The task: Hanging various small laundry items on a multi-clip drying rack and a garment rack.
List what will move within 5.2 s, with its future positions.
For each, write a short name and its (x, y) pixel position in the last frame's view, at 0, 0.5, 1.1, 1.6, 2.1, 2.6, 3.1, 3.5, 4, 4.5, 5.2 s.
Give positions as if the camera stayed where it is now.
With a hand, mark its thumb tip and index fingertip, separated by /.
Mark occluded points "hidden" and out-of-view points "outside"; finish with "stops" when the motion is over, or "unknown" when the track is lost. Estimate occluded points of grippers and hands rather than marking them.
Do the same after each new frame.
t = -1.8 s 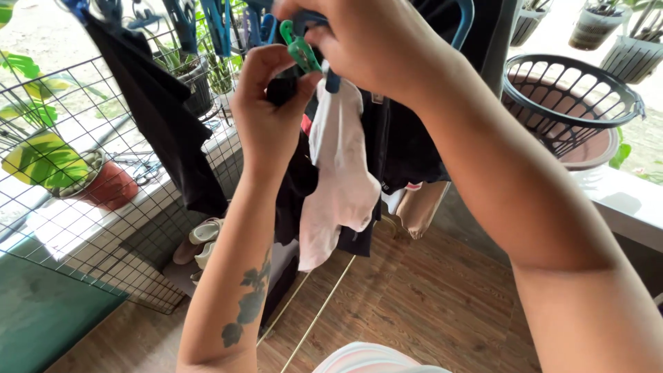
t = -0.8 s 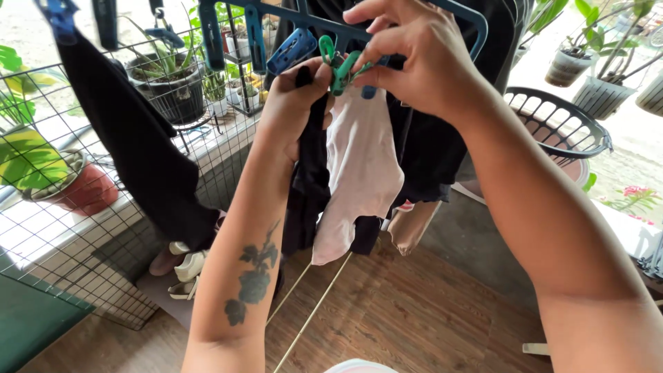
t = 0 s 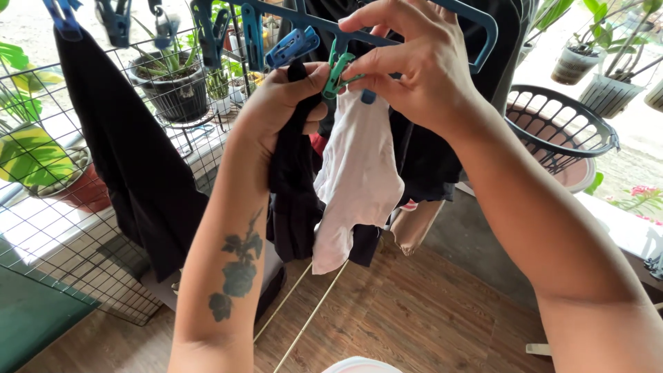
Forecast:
blue multi-clip hanger: (306, 21) (312, 21) (329, 9) outside outside (291, 5) (316, 45) stops
black underwear: (295, 171) (302, 173) (310, 176) (297, 172) (325, 141) (336, 158) (292, 150) stops
black underwear: hidden hidden hidden hidden hidden hidden (533, 160) (533, 160) (533, 160) (533, 160) (587, 83)
left hand: (328, 65)/(335, 75) (321, 71)/(329, 72) (282, 110)/(285, 113) (260, 77)/(273, 74) (306, 60)/(317, 57) (312, 60)/(320, 52) (383, 251)/(380, 245) (527, 286)/(528, 279) (532, 219)/(533, 218) (506, 154)/(505, 150) (575, 90)/(575, 70)
right hand: (355, 89)/(352, 72) (353, 80)/(362, 44) (347, 126)/(342, 108) (309, 40)/outside (318, 41)/(322, 16) (326, 52)/(327, 28) (452, 237)/(451, 218) (537, 320)/(528, 303) (580, 248)/(570, 237) (533, 149)/(528, 147) (598, 85)/(592, 86)

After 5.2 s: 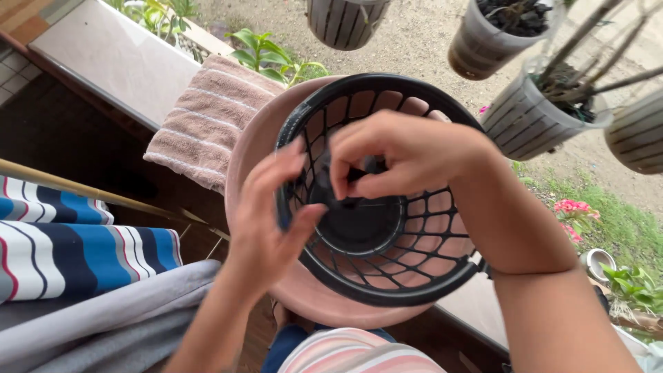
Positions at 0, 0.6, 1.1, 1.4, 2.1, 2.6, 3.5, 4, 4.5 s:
black underwear: (342, 181) (167, 320) (215, 345) outside outside outside hidden outside outside
black sock: (271, 203) (271, 203) (287, 179) (258, 286) outside outside hidden hidden hidden
left hand: (312, 205)/(296, 168) (147, 264)/(160, 243) (189, 316)/(198, 325) (186, 282)/(185, 268) outside outside unknown
right hand: (358, 193)/(346, 194) (275, 292)/(257, 278) (279, 190)/(283, 179) (292, 283)/(277, 276) (295, 326)/(273, 321) outside unknown

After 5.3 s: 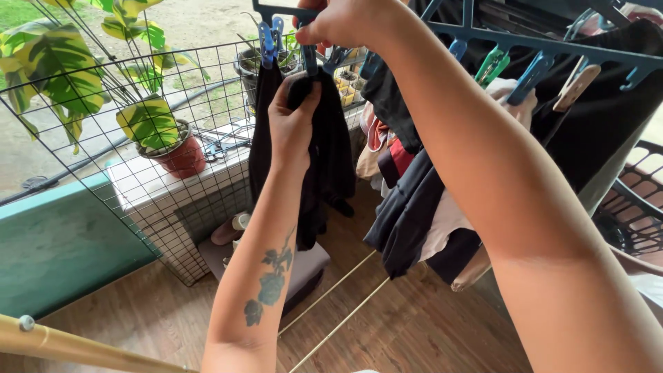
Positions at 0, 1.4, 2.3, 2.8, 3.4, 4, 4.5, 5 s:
blue multi-clip hanger: (477, 33) (455, 39) (503, 79) (540, 111) stops
black underwear: (316, 192) hidden (355, 235) (351, 258) outside outside outside outside
black sock: (316, 130) (310, 151) stops
black sock: hidden (369, 182) (386, 151) (379, 171) stops
left hand: (318, 85)/(315, 76) (362, 122)/(365, 119) (373, 122)/(371, 109) (358, 211)/(359, 185) (452, 339)/(458, 317) (502, 325)/(502, 316) (594, 355)/(596, 325) outside
right hand: (297, 34)/(304, 28) (376, 80)/(370, 44) unknown

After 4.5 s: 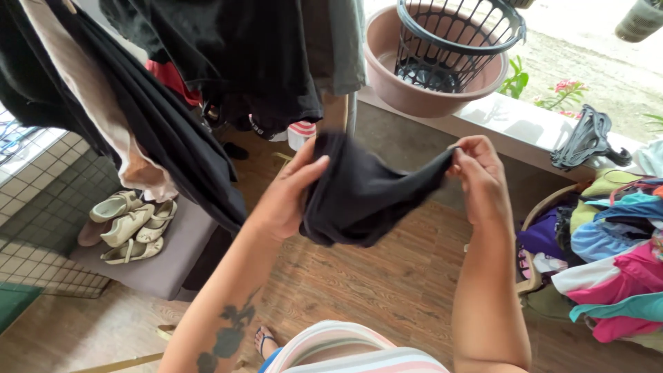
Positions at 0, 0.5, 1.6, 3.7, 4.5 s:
black underwear: (363, 195) (328, 207) (175, 253) (100, 6) outside
left hand: (325, 162)/(335, 140) (347, 217)/(346, 156) (171, 234)/(142, 224) outside outside
right hand: (459, 150)/(459, 146) (367, 179)/(358, 155) (32, 168)/outside outside outside

